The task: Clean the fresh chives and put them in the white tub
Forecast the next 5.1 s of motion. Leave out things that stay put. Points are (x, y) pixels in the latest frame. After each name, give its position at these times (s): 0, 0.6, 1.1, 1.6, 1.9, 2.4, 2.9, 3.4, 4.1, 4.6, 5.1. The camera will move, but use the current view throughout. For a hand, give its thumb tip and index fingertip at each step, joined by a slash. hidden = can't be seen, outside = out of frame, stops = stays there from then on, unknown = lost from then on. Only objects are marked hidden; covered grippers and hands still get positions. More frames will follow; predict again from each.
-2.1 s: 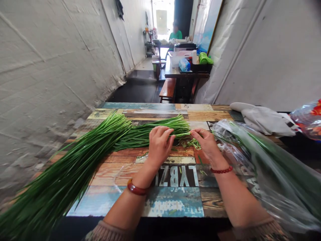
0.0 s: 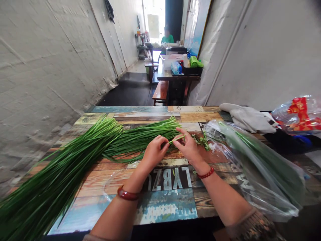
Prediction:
small bunch of green chives: (169, 143) (170, 142) (170, 141) (168, 141) (170, 140) (170, 141) (160, 134) (166, 138) (165, 140) stops
left hand: (169, 143)/(169, 146) (170, 145)/(170, 147) (168, 143)/(168, 147) (168, 143)/(168, 146) (168, 142)/(168, 145) (168, 143)/(168, 144) (160, 137)/(161, 139) (165, 140)/(163, 146) (164, 143)/(161, 149) (166, 144)/(163, 149) (167, 144)/(164, 149)
right hand: (174, 141)/(176, 128) (177, 141)/(179, 127) (193, 131)/(189, 129) (175, 141)/(174, 141) (176, 138)/(173, 140) (192, 128)/(190, 130) (191, 135)/(184, 137) (179, 147)/(179, 149) (186, 137)/(184, 137) (183, 139)/(180, 139) (194, 131)/(190, 130)

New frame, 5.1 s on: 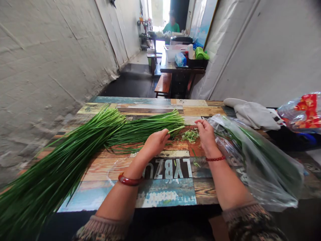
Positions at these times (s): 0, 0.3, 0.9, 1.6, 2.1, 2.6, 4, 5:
small bunch of green chives: (170, 132) (163, 127) (166, 131) (167, 132) (161, 129) (167, 132) (153, 124) (158, 126)
left hand: (169, 136)/(166, 141) (162, 132)/(163, 134) (168, 133)/(169, 133) (168, 135)/(165, 140) (164, 130)/(162, 135) (172, 134)/(169, 142) (161, 125)/(161, 130) (158, 127)/(159, 127)
right hand: (197, 124)/(192, 123) (185, 132)/(182, 132) (181, 133)/(179, 132) (179, 133)/(179, 134) (189, 128)/(188, 129) (177, 132)/(177, 133) (171, 142)/(165, 142) (182, 129)/(181, 128)

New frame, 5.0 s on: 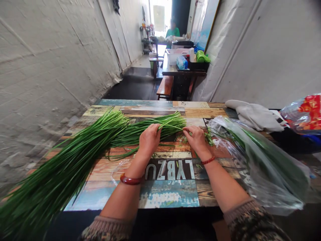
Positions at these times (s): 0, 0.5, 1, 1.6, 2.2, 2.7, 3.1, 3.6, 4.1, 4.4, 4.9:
small bunch of green chives: (160, 127) (168, 133) (170, 134) (165, 131) (163, 129) (164, 129) (164, 129) (160, 129) (167, 134) stops
left hand: (161, 128)/(162, 128) (170, 134)/(169, 137) (171, 136)/(169, 138) (165, 132)/(164, 135) (165, 130)/(164, 134) (165, 131)/(164, 135) (165, 131)/(164, 135) (165, 129)/(164, 132) (171, 137)/(169, 140) (169, 134)/(165, 141) (171, 136)/(167, 142)
right hand: (185, 131)/(183, 130) (184, 130)/(182, 132) (178, 134)/(178, 134) (183, 139)/(183, 140) (188, 131)/(185, 129) (186, 133)/(185, 131) (186, 132)/(186, 132) (183, 133)/(182, 134) (182, 133)/(181, 134) (189, 128)/(186, 133) (179, 137)/(178, 138)

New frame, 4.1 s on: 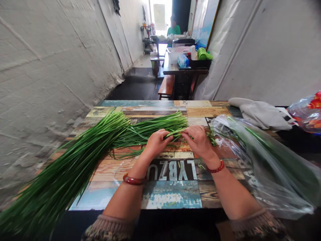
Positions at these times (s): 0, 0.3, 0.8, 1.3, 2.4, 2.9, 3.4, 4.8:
small bunch of green chives: (168, 135) (167, 133) (169, 134) (170, 136) (166, 133) (163, 129) (160, 129) (172, 137)
left hand: (172, 137)/(170, 140) (170, 134)/(166, 141) (173, 136)/(169, 142) (172, 138)/(170, 144) (171, 134)/(168, 138) (163, 131)/(164, 133) (164, 129)/(163, 134) (174, 139)/(170, 143)
right hand: (183, 133)/(182, 134) (190, 127)/(187, 132) (180, 137)/(180, 138) (183, 135)/(178, 131) (185, 139)/(183, 139) (191, 128)/(187, 133) (187, 131)/(187, 132) (183, 133)/(182, 135)

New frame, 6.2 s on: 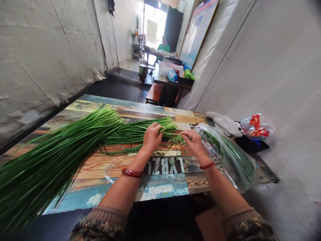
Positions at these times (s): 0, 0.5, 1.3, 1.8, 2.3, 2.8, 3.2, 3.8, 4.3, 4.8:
small bunch of green chives: (161, 130) (166, 134) (167, 134) (166, 133) (159, 129) (159, 129) (166, 136) (164, 133) (165, 134) (162, 131)
left hand: (164, 129)/(164, 133) (168, 136)/(165, 140) (168, 136)/(163, 141) (168, 135)/(162, 140) (164, 130)/(163, 133) (164, 127)/(165, 129) (165, 137)/(164, 140) (164, 135)/(163, 139) (167, 136)/(166, 138) (165, 133)/(162, 136)
right hand: (182, 135)/(180, 135) (174, 133)/(173, 130) (179, 133)/(178, 134) (180, 130)/(178, 132) (178, 135)/(177, 135) (179, 132)/(177, 133) (181, 129)/(179, 131) (183, 129)/(179, 129) (179, 132)/(177, 133) (184, 128)/(181, 129)

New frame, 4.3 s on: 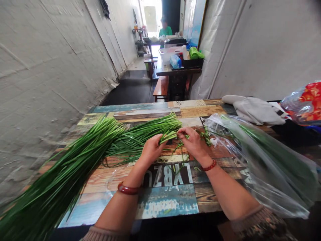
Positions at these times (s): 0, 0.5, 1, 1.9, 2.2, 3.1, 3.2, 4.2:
left hand: (166, 141)/(166, 142) (163, 137)/(161, 140) (162, 136)/(162, 140) (164, 136)/(164, 139) (167, 139)/(165, 141) stops
right hand: (180, 134)/(178, 135) (188, 127)/(185, 127) (182, 124)/(181, 122) (180, 135)/(178, 138) (179, 135)/(177, 138) (183, 132)/(180, 133) (176, 137)/(176, 137) (174, 142)/(172, 140)

